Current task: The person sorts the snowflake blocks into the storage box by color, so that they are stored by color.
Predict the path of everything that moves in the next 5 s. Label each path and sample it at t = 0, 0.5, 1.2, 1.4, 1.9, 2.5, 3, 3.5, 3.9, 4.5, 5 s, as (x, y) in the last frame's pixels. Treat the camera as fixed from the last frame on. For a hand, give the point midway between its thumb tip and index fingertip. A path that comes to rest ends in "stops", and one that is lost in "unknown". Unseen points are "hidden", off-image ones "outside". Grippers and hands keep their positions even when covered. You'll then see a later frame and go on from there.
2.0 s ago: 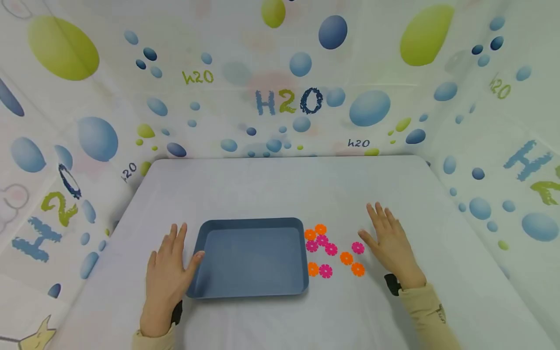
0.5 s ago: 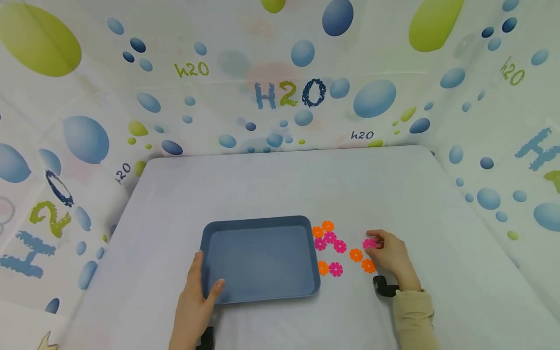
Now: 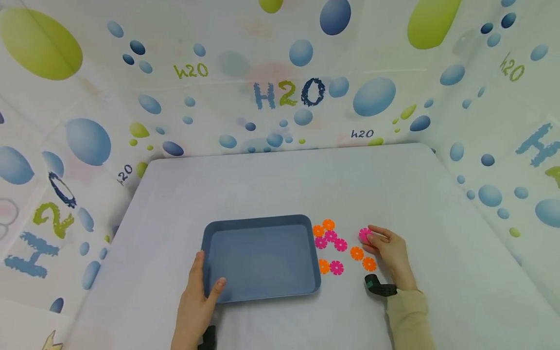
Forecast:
pink snowflake block: (365, 235) (297, 210) (224, 234) (218, 236) (216, 239) stops
right hand: (361, 230) (294, 208) (221, 231) (217, 233) (215, 235) (253, 209) (321, 216) (340, 236) (337, 240) (335, 244) (338, 233)

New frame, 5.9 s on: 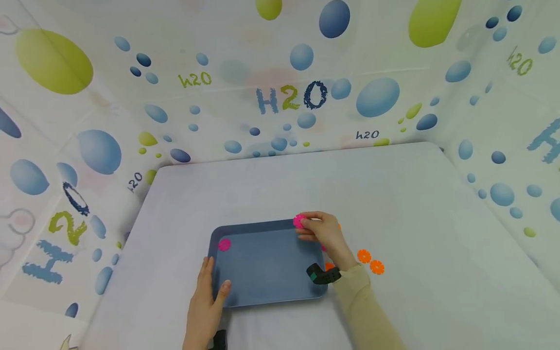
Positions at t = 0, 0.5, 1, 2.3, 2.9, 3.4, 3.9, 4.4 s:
pink snowflake block: (299, 222) (258, 233) (241, 240) stops
right hand: (294, 218) (253, 230) (236, 235) (254, 223) (294, 208) (321, 216) (329, 231) (332, 236)

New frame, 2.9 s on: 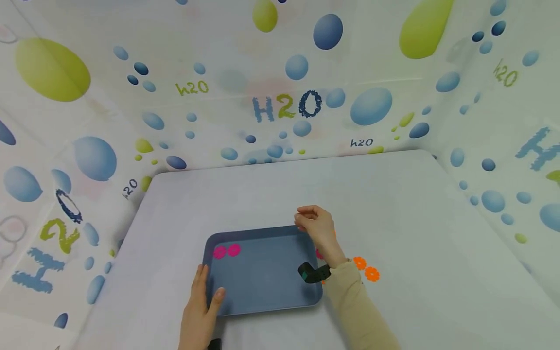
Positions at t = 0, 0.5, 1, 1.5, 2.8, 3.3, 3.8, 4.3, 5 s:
pink snowflake block: (332, 245) (332, 245) (332, 245) (330, 247) (330, 247) (326, 238) (289, 223) (252, 234) (250, 250)
right hand: (290, 214) (316, 223) (324, 237) (327, 242) (323, 248) (321, 233) (286, 221) (251, 231) (248, 248)

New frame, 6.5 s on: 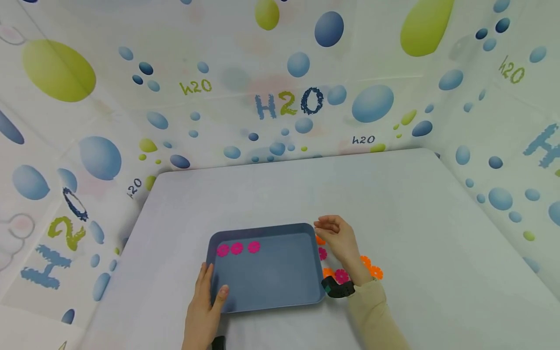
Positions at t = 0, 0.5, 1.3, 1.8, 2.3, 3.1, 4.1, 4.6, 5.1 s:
pink snowflake block: (322, 254) (322, 254) (324, 255) (330, 260) (333, 252) (303, 228) (272, 242) stops
right hand: (310, 225) (315, 243) (313, 251) (322, 258) (330, 254) (298, 227) (265, 239) stops

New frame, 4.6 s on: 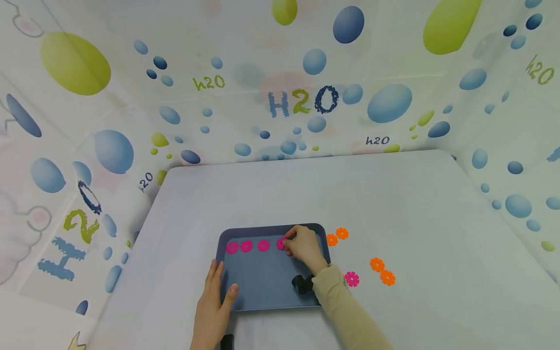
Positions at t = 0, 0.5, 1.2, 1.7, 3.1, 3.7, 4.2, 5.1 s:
pink snowflake block: (352, 279) (352, 279) (352, 279) (352, 279) (359, 267) (342, 246) (311, 238) (299, 245)
right hand: (278, 240) (279, 239) (317, 242) (338, 266) (346, 269) (336, 240) (304, 232) (294, 240)

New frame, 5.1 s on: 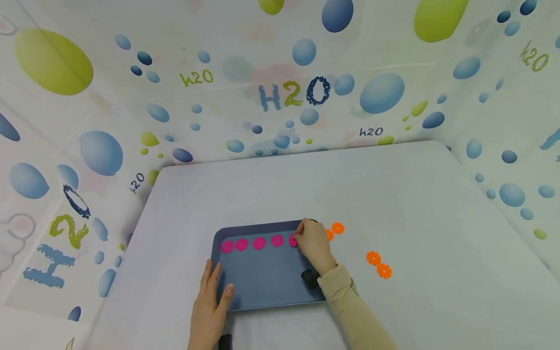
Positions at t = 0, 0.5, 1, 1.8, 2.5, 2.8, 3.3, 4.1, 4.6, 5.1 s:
orange snowflake block: (338, 228) (338, 228) (338, 228) (338, 228) (340, 230) (345, 232) (341, 243) (267, 235) (231, 257) (224, 265)
right hand: (290, 236) (292, 234) (309, 220) (329, 223) (330, 227) (333, 235) (328, 234) (263, 232) (229, 257) (223, 266)

